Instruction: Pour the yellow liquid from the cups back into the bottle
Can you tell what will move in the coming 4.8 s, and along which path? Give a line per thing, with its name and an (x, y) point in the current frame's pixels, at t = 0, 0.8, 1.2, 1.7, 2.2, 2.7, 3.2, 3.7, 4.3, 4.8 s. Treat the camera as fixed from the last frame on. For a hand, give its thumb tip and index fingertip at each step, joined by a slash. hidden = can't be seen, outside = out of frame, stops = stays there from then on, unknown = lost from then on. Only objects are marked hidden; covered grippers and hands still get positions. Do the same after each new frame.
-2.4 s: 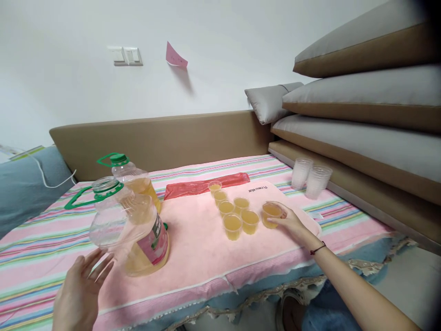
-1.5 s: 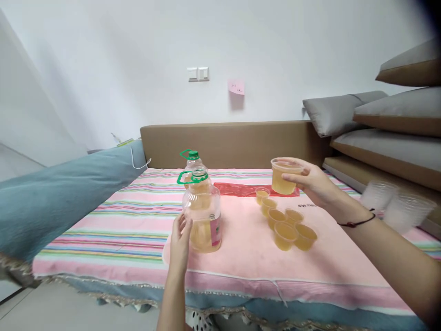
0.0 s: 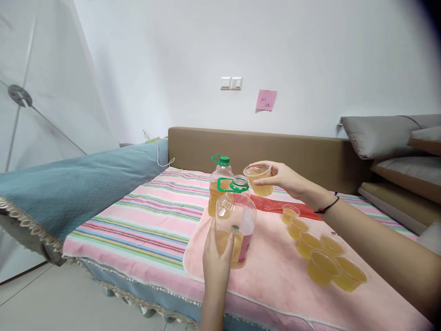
clear plastic cup: (260, 179) (260, 177) (260, 175) (260, 173) (260, 170) (259, 169) (257, 168) (252, 165) (242, 170) (243, 174)
right hand: (252, 183)/(249, 168) (253, 183)/(248, 168) (253, 183)/(247, 168) (252, 183)/(246, 168) (252, 182)/(245, 167) (252, 183)/(244, 167) (252, 182)/(242, 166) (251, 180)/(240, 168) (240, 175)/(229, 175) (244, 176)/(227, 186)

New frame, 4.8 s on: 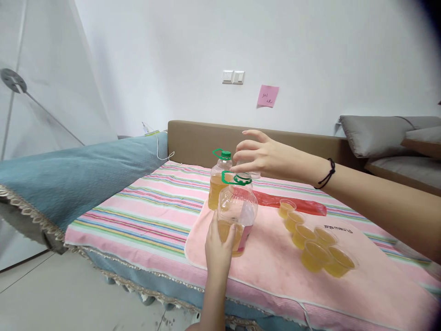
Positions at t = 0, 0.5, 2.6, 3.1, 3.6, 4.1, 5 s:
clear plastic cup: (247, 165) (261, 168) outside outside stops
clear plastic cup: (338, 262) (338, 262) (338, 262) (338, 262) (338, 262) (342, 254) (337, 208)
right hand: (248, 168)/(231, 178) (263, 165)/(246, 174) outside outside (355, 270)/(349, 246) (343, 256)/(340, 242) (339, 209)/(332, 188)

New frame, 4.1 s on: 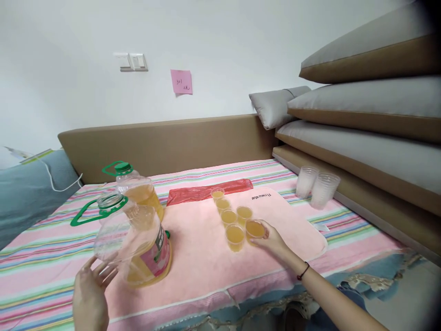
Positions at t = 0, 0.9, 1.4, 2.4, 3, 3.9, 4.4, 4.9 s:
clear plastic cup: (255, 233) (222, 208) (150, 202) (146, 198) (145, 196) (146, 190) (145, 186) (142, 184)
left hand: (89, 258)/(99, 257) (98, 268)/(108, 257) (103, 277)/(119, 260) (110, 277)/(123, 260) (111, 276)/(124, 260) stops
right hand: (250, 240)/(251, 224) (208, 220)/(211, 193) (118, 218)/(131, 189) (114, 214)/(125, 190) (116, 214)/(120, 189) (120, 210)/(117, 188) stops

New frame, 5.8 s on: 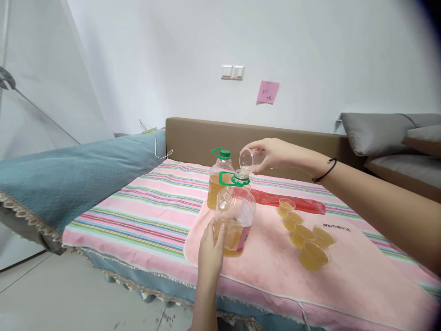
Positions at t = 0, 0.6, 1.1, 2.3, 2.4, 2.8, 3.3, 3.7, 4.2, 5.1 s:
clear plastic cup: (252, 158) (244, 161) (247, 166) (418, 245) (416, 245) (412, 246) (405, 247) stops
clear plastic cup: (322, 238) (322, 238) (322, 238) (322, 238) (322, 238) (322, 238) (322, 238) (322, 232) (323, 233) (341, 222)
right hand: (254, 173)/(242, 160) (243, 168)/(230, 161) (250, 166)/(232, 178) (415, 237)/(428, 244) (412, 235)/(424, 243) (405, 237)/(417, 245) (351, 239)/(356, 231) (326, 235)/(326, 222) (323, 233)/(324, 222) (343, 221)/(341, 208)

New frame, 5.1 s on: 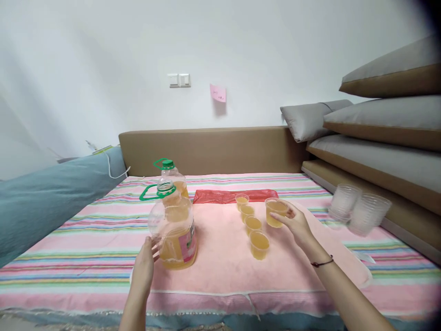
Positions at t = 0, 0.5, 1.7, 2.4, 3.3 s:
clear plastic cup: (276, 212) (234, 191) (188, 187) (189, 183) (186, 178)
left hand: (149, 234)/(160, 234) (150, 237)/(161, 237) (148, 246)/(162, 237) stops
right hand: (270, 213)/(273, 200) (222, 191)/(226, 176) (170, 193)/(175, 178) (172, 191)/(174, 177) (168, 191)/(168, 178)

